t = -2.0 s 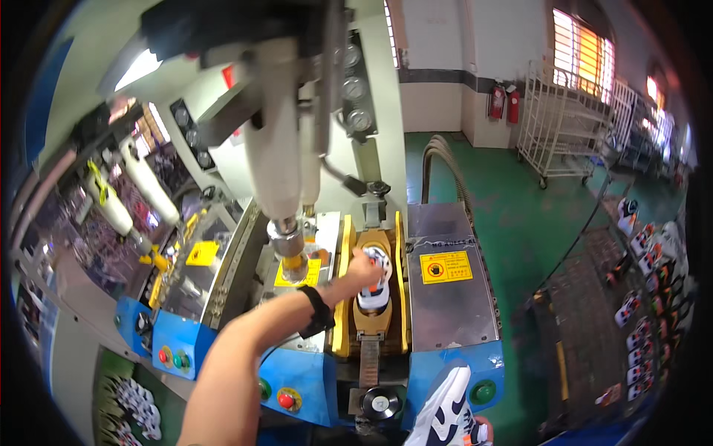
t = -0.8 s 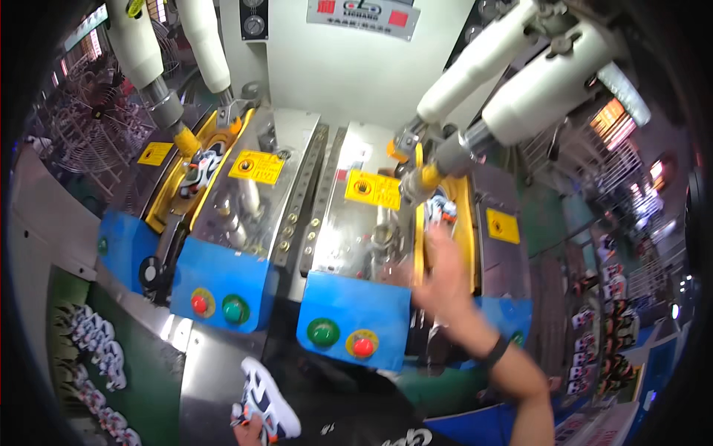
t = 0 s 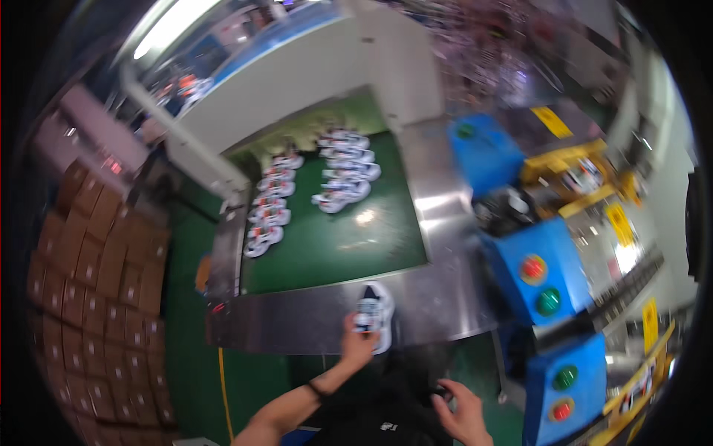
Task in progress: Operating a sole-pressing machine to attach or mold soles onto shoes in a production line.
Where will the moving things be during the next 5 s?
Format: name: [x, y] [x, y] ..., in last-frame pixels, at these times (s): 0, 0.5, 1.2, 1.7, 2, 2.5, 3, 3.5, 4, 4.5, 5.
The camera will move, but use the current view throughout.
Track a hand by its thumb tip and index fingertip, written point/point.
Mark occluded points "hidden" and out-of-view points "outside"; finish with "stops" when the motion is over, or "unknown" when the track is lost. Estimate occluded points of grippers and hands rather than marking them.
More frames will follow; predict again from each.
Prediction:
white and navy sneaker: [373, 316] [392, 299] stops
white and navy sneaker: [583, 177] [583, 177] [583, 177] [583, 177] [583, 177] [583, 177] [576, 171] [456, 143] [398, 191] [406, 208] [467, 315]
white and navy sneaker: [341, 197] [341, 197] [296, 284] [370, 328] [406, 323] [477, 322] [531, 266] [584, 189] [579, 182] [578, 171] [578, 171]
left hand: [378, 332]/[359, 316] [295, 283]/[288, 270] [275, 250]/[301, 261] [358, 300]/[386, 303] [401, 283]/[428, 302] [472, 329]/[484, 297] [573, 191]/[566, 163] [427, 154]/[431, 143] [374, 211]/[372, 207] [377, 221]/[380, 211] [419, 346]/[427, 313]
right hand: [435, 402]/[445, 381] [319, 240]/[317, 208] [282, 276]/[264, 248] [401, 311]/[405, 292] [455, 323]/[462, 301] [459, 364]/[490, 339] [512, 304]/[539, 292] [580, 174]/[584, 184] [568, 181]/[589, 173] [533, 231]/[563, 200] [457, 340]/[460, 320]

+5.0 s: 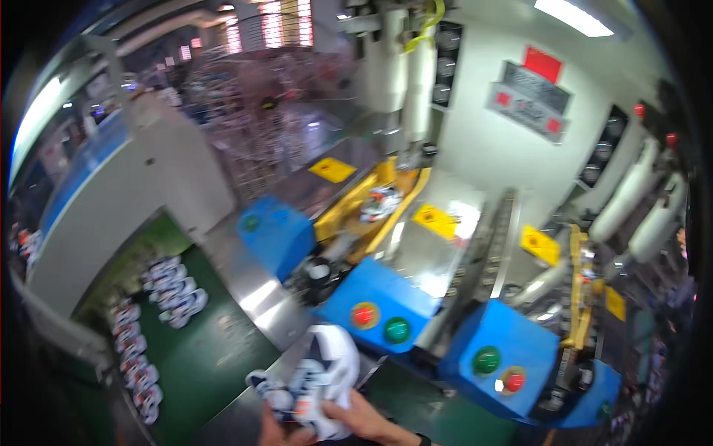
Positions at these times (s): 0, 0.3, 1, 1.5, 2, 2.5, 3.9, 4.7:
white and navy sneaker: [582, 271] [582, 271] [582, 271] [582, 271] [582, 271] [582, 271] [582, 271] [528, 356]
white and navy sneaker: [321, 379] outside [194, 425] hidden hidden hidden hidden hidden
white and navy sneaker: [148, 405] [148, 405] [148, 405] [148, 405] [148, 405] [148, 405] [608, 394] [585, 305]
left hand: [300, 421]/[290, 391] outside/[259, 417] [185, 411]/[202, 408] unknown
right hand: [328, 401]/[325, 381] [296, 432]/outside [279, 408]/[299, 403] unknown

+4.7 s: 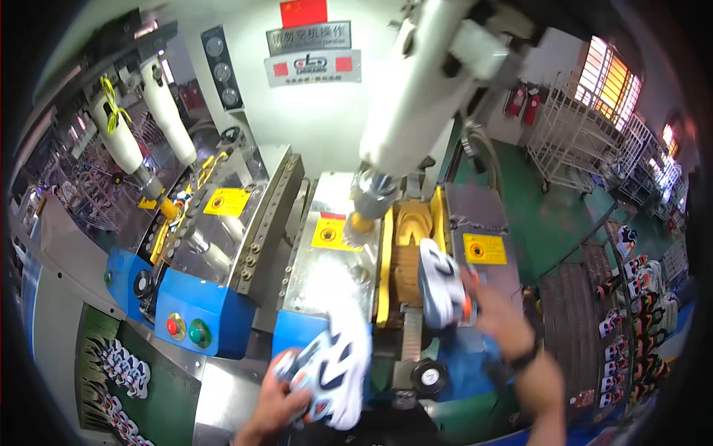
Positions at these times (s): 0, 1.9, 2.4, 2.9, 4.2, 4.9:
white and navy sneaker: [329, 370] [208, 413] [192, 402] stops
white and navy sneaker: [137, 378] [137, 378] [148, 396] [134, 428] [138, 428] [202, 379]
left hand: [319, 384]/[309, 350] [219, 426]/[212, 420] outside [127, 432]/[135, 420] [130, 434]/[141, 423] [160, 368]/[150, 351]
right hand: [476, 283]/[468, 278] [204, 429]/[199, 414] [146, 398]/[142, 384] [119, 422]/[104, 401] [131, 404]/[137, 397] [207, 402]/[212, 391]

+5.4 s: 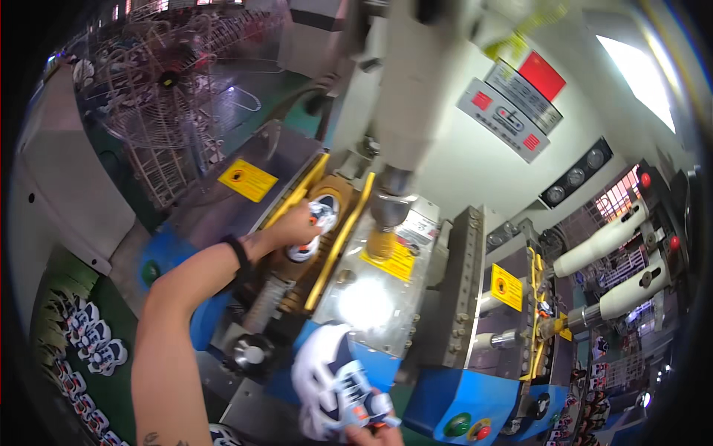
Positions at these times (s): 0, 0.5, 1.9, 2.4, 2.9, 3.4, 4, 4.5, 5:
white and navy sneaker: [224, 436] [224, 436] [224, 436] [224, 436] outside hidden hidden hidden hidden
white and navy sneaker: [313, 229] [148, 323] outside outside outside hidden hidden hidden hidden
white and navy sneaker: [340, 388] [330, 230] [307, 231] [307, 231] [307, 231] [307, 231] [307, 231] hidden hidden
left hand: [316, 227]/[305, 209] [129, 349]/[127, 332] outside outside outside unknown
right hand: [351, 427]/[347, 414] [329, 209]/[342, 221] outside outside outside unknown

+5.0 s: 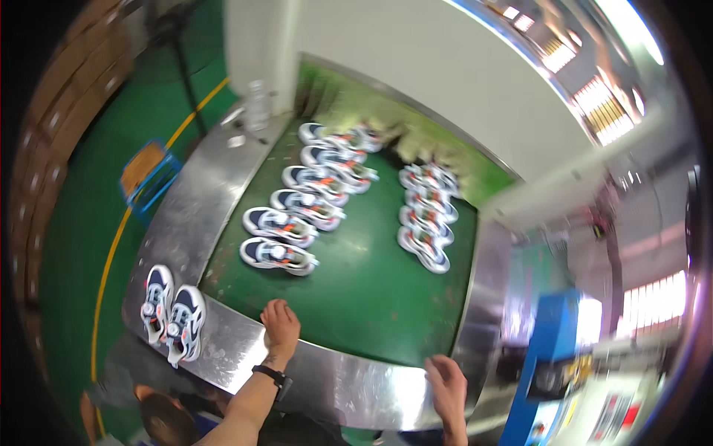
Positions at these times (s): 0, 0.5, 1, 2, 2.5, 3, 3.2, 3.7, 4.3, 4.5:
white and navy sneaker: hidden hidden outside outside outside outside outside [458, 445] [444, 396] [444, 396]
white and navy sneaker: [277, 255] [269, 276] [421, 363] outside outside outside outside outside stops
left hand: [287, 309]/[286, 305] [271, 321]/[271, 317] [448, 396]/[460, 352] outside outside outside outside/[452, 435] outside/[450, 430] [393, 368]/[387, 352] [316, 338]/[314, 331]
right hand: [430, 367]/[434, 360] [285, 285]/[301, 269] [441, 423]/[449, 395] outside outside outside outside outside/[508, 445] [494, 393]/[500, 375] [447, 283]/[463, 249]

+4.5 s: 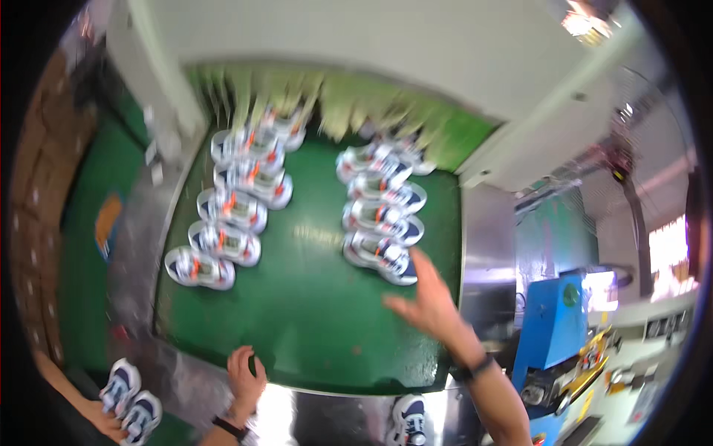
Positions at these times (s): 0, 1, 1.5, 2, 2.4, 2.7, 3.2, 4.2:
white and navy sneaker: [410, 421] [410, 421] [410, 421] [410, 421] [410, 421] [410, 421] [410, 421] [414, 398]
white and navy sneaker: hidden [617, 412] [605, 357] [629, 326] [527, 309] [550, 351] outside outside
white and navy sneaker: [380, 258] outside outside [588, 365] [587, 359] [590, 369] [612, 389] hidden
left hand: [255, 356]/[252, 349] outside [585, 352]/[596, 335] [591, 311]/[587, 283] [466, 338]/[461, 313] [488, 348]/[487, 326] [498, 442]/[503, 407] outside
right hand: [393, 298]/[416, 250] outside outside [598, 365]/[594, 363] [588, 353]/[591, 362] [583, 365]/[583, 374] outside [400, 416]/[423, 413]

